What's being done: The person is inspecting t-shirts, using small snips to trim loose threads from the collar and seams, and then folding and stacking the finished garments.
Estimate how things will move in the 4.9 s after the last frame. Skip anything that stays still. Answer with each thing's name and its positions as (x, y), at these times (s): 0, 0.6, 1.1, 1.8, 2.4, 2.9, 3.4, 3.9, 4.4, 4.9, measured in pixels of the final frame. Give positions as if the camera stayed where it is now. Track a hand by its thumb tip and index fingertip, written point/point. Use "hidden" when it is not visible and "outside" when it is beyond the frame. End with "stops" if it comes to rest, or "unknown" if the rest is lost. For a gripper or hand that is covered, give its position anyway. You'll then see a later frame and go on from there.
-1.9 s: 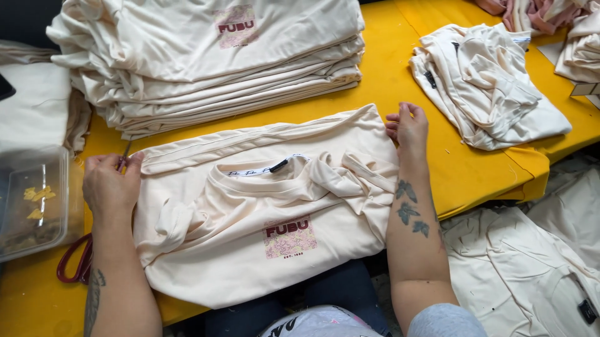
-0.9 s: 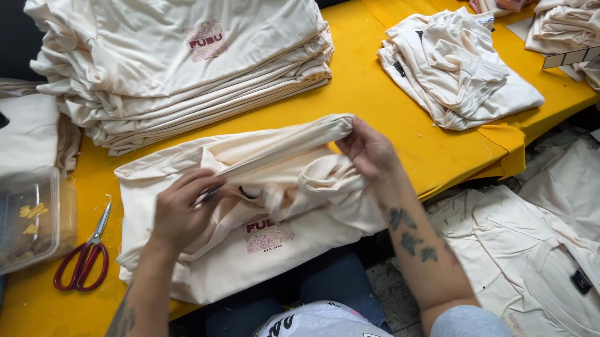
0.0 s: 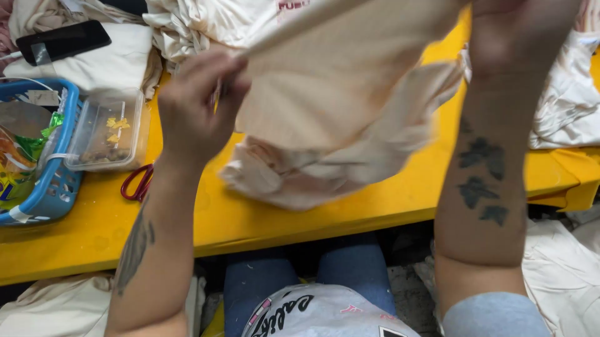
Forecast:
cream FUBU t-shirt: (333, 108) (346, 127) (336, 130) (329, 134) (331, 134) (341, 136) (341, 136) (341, 136) (333, 137) (336, 133)
red-handled scissors: (141, 182) (141, 182) (141, 182) (153, 168) (154, 168) (154, 169) (290, 128) (325, 113) (158, 147) (219, 160)
pink thread snips: (217, 94) (193, 189) (213, 189) (190, 179) stops
left hand: (244, 80)/(243, 63) (209, 181)/(210, 183) (233, 194)/(222, 176) (157, 180)/(147, 168) (150, 181)/(138, 176) (152, 180)/(136, 182) (271, 143)/(279, 120) (304, 118)/(306, 116) (157, 163)/(142, 161) (213, 182)/(212, 153)
right hand: (486, 8)/outside (380, 119)/(376, 111) (341, 140)/(350, 120) (378, 237)/(373, 252) (362, 117)/(364, 115) (402, 134)/(404, 134) (405, 116)/(408, 118) (428, 107)/(421, 112) (375, 121)/(362, 119) (323, 177)/(325, 142)

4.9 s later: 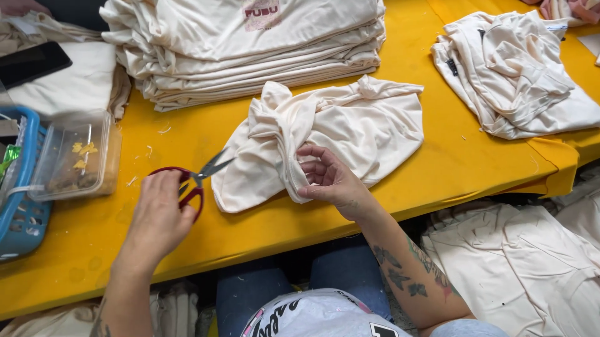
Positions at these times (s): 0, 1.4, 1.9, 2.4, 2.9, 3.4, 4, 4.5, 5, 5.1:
cream FUBU t-shirt: (314, 140) (302, 143) (299, 83) (313, 37) (303, 128) (301, 125) (306, 93) (302, 107) (301, 105) (301, 102)
red-handled scissors: (190, 183) (137, 176) stops
left hand: (188, 205)/(183, 175) (247, 203)/(239, 200) outside (3, 41)/(69, 61) (220, 160)/(218, 153) (250, 151)/(268, 153) (74, 145)/(108, 149) (138, 188)/(160, 173) (130, 192)/(155, 177) (127, 194)/(153, 177)
right hand: (299, 192)/(299, 155) (266, 70)/(274, 78) unknown

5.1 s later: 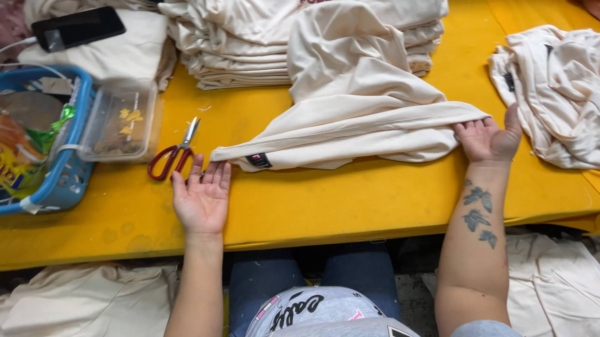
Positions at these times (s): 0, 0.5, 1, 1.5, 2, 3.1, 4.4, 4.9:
cream FUBU t-shirt: (352, 103) (354, 105) (362, 105) (364, 103) (370, 106) (370, 102) stops
red-handled scissors: (178, 153) (178, 153) (178, 153) (213, 151) (259, 172) (248, 187) stops
left hand: (173, 171)/(199, 159) (182, 181)/(213, 169) (203, 183)/(199, 171) (211, 171)/(205, 159) (271, 195)/(270, 175) (230, 205)/(242, 174) (230, 207)/(241, 178) (232, 206)/(241, 180)
right hand: (513, 101)/(480, 108) (480, 106)/(476, 96) (436, 114)/(443, 109) (307, 183)/(303, 175) (292, 173)/(297, 168) (290, 174)/(295, 162) (283, 177)/(288, 167) (283, 176)/(287, 166)

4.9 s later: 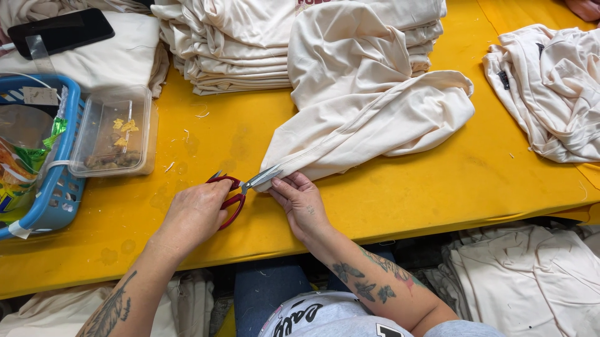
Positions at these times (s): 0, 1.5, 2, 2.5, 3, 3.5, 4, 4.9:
red-handled scissors: (239, 191) (249, 185) (246, 188) (258, 178) (262, 176) (264, 177) (263, 178) (258, 170)
left hand: (220, 213)/(228, 186) (228, 204)/(239, 178) (228, 207)/(237, 182) (235, 196)/(247, 168) (240, 193)/(252, 168) (242, 194)/(252, 172) (242, 193)/(250, 175) (241, 191)/(246, 164)
right hand: (271, 180)/(275, 169) (281, 175)/(285, 165) (302, 157)/(304, 152) (301, 163)/(304, 154) (300, 166)/(302, 156) (299, 165)/(301, 156) (298, 164)/(300, 155) (309, 155)/(310, 149)

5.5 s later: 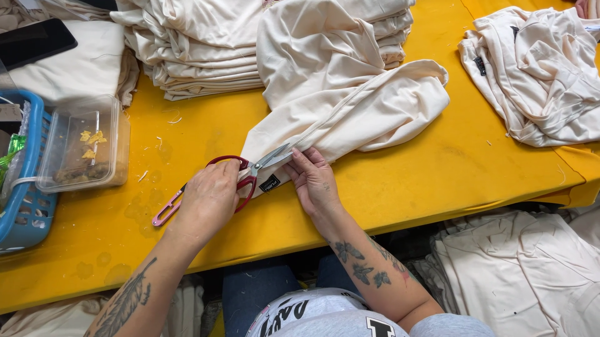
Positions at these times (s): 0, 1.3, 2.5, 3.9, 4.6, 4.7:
cream FUBU t-shirt: (333, 98) (334, 99) (323, 132) (302, 105) stops
red-handled scissors: (247, 172) (181, 156) (179, 158) (161, 171) (254, 201) (260, 199)
left hand: (229, 192)/(235, 166) (179, 171)/(168, 166) (299, 233)/(311, 235) (142, 192)/(138, 177) (236, 225)/(243, 187) (239, 222)/(251, 187)
right hand: (294, 150)/(295, 142) (303, 154)/(303, 148) (431, 78)/(436, 70) (332, 175)/(332, 161) (302, 189)/(310, 167) (303, 190)/(310, 168)

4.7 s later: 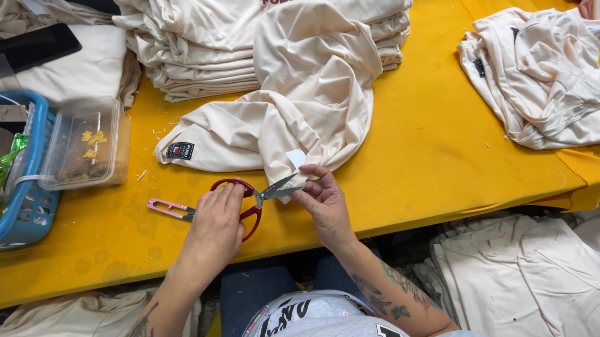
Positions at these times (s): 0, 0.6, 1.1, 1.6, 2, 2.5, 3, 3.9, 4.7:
cream FUBU t-shirt: (295, 106) (296, 108) (296, 108) (298, 106) (287, 131) (286, 138) (266, 159) (271, 157) (271, 160)
red-handled scissors: (251, 200) (252, 201) (254, 201) (244, 203) (147, 187) (133, 191) stops
left hand: (233, 223)/(244, 188) (239, 218)/(246, 186) (240, 217)/(247, 187) (227, 221)/(235, 196) (149, 204)/(135, 199) (174, 197)/(172, 188) (181, 191)/(178, 170) (230, 181)/(240, 174) (286, 229)/(287, 228)
right hand: (294, 192)/(302, 170) (294, 192)/(303, 168) (295, 192)/(305, 166) (290, 198)/(298, 178) (328, 175)/(319, 159) (354, 87)/(355, 89) (287, 183)/(282, 175) (317, 129)/(312, 132) (306, 156)/(301, 153)

